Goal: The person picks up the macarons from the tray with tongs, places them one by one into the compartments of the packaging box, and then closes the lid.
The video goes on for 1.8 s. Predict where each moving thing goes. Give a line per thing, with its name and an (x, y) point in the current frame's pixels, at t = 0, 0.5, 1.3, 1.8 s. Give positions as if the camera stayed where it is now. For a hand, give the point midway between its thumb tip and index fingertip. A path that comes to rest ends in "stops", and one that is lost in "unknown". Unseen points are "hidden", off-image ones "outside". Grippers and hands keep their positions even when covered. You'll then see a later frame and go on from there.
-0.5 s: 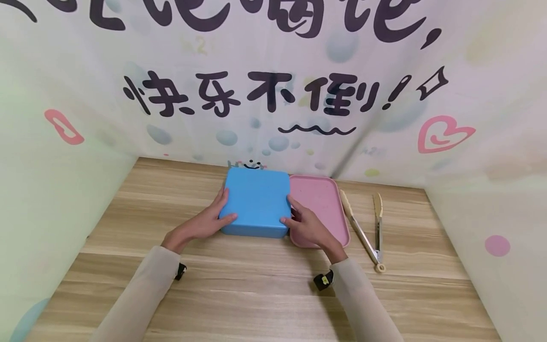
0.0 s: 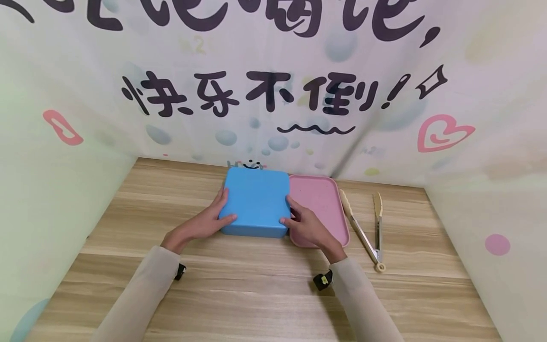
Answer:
right hand: (282, 206) (285, 195) (281, 191) (281, 191)

